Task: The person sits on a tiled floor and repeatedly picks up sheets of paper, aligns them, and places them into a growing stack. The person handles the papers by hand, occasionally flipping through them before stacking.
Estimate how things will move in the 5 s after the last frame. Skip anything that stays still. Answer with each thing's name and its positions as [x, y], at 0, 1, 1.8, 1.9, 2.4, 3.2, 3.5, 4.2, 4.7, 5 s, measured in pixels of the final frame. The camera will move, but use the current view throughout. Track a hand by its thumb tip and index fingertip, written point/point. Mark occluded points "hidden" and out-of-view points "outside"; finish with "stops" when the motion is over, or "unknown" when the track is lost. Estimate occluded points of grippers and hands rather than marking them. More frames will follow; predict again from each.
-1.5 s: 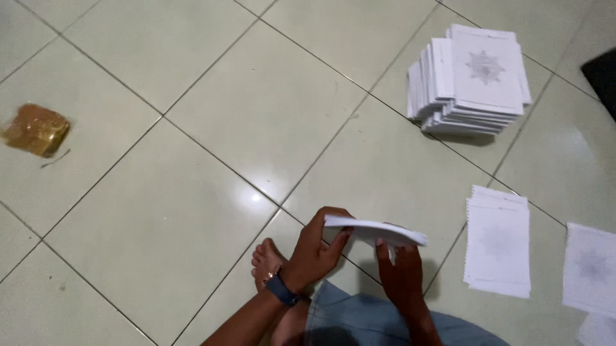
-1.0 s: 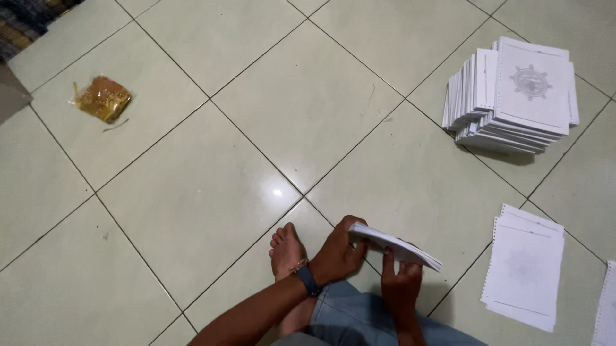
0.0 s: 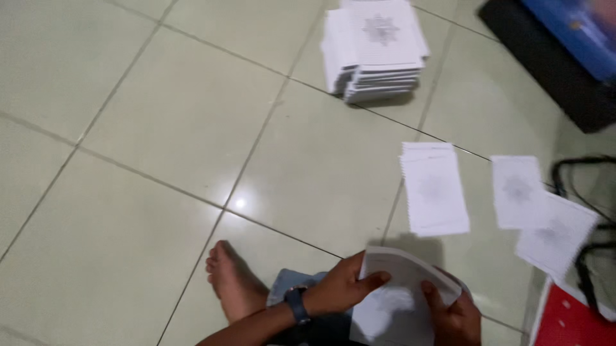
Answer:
sheaf of white printed loose-leaf paper: [399, 300] [426, 333] [425, 326] [426, 325] [419, 324] [414, 318] [414, 318] [386, 293] [307, 250] [303, 265]
left hand: [388, 278]/[393, 264] [442, 297]/[424, 296] [436, 300]/[449, 287] [437, 291]/[439, 281] [433, 293]/[412, 295] [426, 285]/[409, 290] [421, 284]/[400, 291] [387, 259]/[359, 266] [292, 264]/[253, 267] [278, 289]/[232, 274]
right hand: [428, 287]/[435, 290] [480, 318]/[469, 308] [477, 297]/[454, 284] [469, 304]/[458, 300] [466, 306]/[457, 305] [453, 301]/[452, 299] [456, 303]/[455, 297] [424, 297]/[425, 274] [403, 212]/[382, 201] [359, 226]/[341, 235]

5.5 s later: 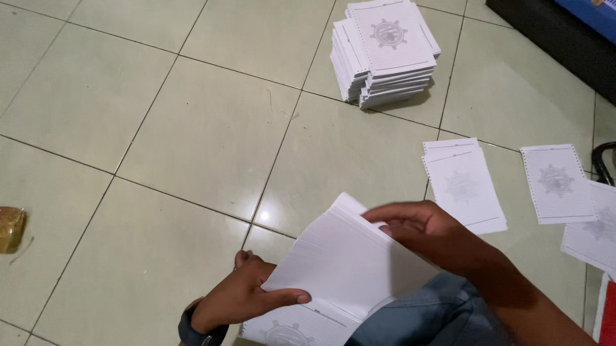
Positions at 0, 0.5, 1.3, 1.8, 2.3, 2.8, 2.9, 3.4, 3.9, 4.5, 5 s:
sheaf of white printed loose-leaf paper: [337, 274] [334, 274] [334, 276] [334, 278] [334, 277] [333, 277] [333, 278] [331, 281] [331, 281] [332, 278] [322, 279]
left hand: [309, 304]/[268, 296] [310, 301]/[270, 296] [311, 307]/[266, 295] [311, 309]/[266, 297] [312, 307]/[267, 296] [311, 308]/[267, 298] [312, 308]/[268, 299] [312, 309]/[270, 300] [312, 310]/[273, 302] [314, 311]/[272, 300] [319, 289]/[272, 287]
right hand: [384, 232]/[360, 220] [380, 232]/[355, 227] [376, 240]/[356, 226] [370, 246]/[349, 233] [368, 251]/[348, 227] [366, 255]/[349, 250] [369, 263]/[353, 257] [364, 262]/[346, 247] [361, 267]/[343, 251] [365, 271]/[352, 260] [363, 264]/[351, 268]

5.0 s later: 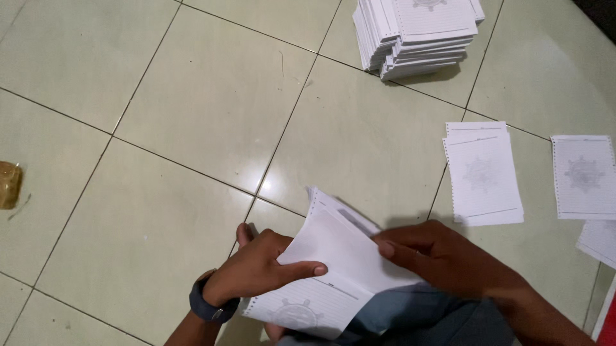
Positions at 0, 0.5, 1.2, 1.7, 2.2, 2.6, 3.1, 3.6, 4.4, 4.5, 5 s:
left hand: [329, 274]/[279, 267] [328, 280]/[281, 272] [328, 282]/[279, 270] [328, 282]/[282, 274] [326, 282]/[283, 276] [326, 282]/[286, 276] [324, 282]/[294, 275] [323, 282]/[288, 279] [322, 283]/[285, 280] [323, 284]/[283, 280] [323, 285]/[278, 277]
right hand: [380, 253]/[363, 255] [376, 242]/[359, 227] [377, 251]/[358, 243] [374, 253]/[359, 251] [372, 256]/[360, 254] [371, 254]/[353, 242] [370, 258]/[357, 257] [368, 262]/[355, 253] [364, 262]/[352, 258] [363, 263]/[351, 248] [362, 266]/[354, 261]

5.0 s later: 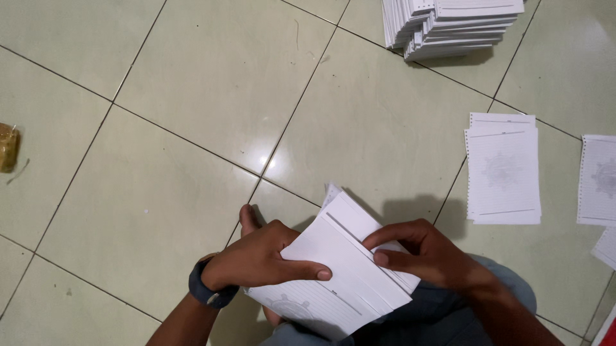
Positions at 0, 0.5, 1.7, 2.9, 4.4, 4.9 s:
sheaf of white printed loose-leaf paper: [335, 266] [334, 267] [348, 230] [348, 241] [386, 161] [408, 164]
left hand: [334, 282]/[286, 271] [332, 281]/[297, 276] [338, 261]/[308, 266] [338, 266]/[306, 270] [232, 144]/[200, 143] [373, 195]/[364, 178]
right hand: [374, 263]/[366, 257] [372, 264]/[361, 257] [374, 265]/[379, 226] [383, 247]/[361, 226] [401, 171]/[398, 157] [393, 198]/[409, 205]

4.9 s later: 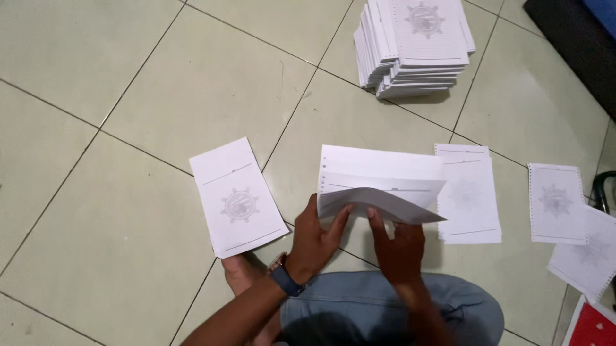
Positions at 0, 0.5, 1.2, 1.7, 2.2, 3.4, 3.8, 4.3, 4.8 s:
sheaf of white printed loose-leaf paper: [380, 187] [377, 218] [376, 232] [365, 229] [353, 209] [355, 209] [365, 195] [438, 12] [425, 18]
left hand: [351, 215]/[343, 200] [343, 230]/[336, 211] [350, 234]/[340, 221] [346, 234]/[341, 224] [339, 220]/[332, 210] [351, 210]/[335, 193] [362, 179]/[363, 174] [398, 26]/[387, 31] [398, 22]/[386, 24]
right hand: [369, 219]/[383, 225] [379, 234]/[388, 229] [379, 230]/[390, 226] [372, 231]/[386, 222] [357, 220]/[368, 215] [357, 225]/[362, 217] [365, 220]/[373, 215] [501, 18]/[506, 3] [479, 18]/[480, 5]

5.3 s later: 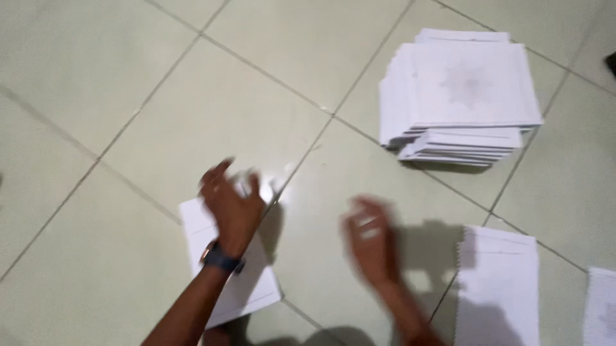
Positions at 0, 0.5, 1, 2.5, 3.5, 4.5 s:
thin bundle of white printed loose-leaf paper: [234, 264] [228, 255] [300, 282] [222, 245] [318, 332] [322, 318]
left hand: [256, 182]/[231, 168] [198, 292]/[196, 275] [215, 276]/[196, 263] [205, 267]/[179, 253] [294, 345]/[284, 312] [299, 340]/[288, 320]
right hand: [357, 219]/[364, 207] [249, 275]/[265, 263] [316, 307]/[327, 286] [231, 258]/[252, 239] [322, 338]/[343, 311] [325, 334]/[339, 319]

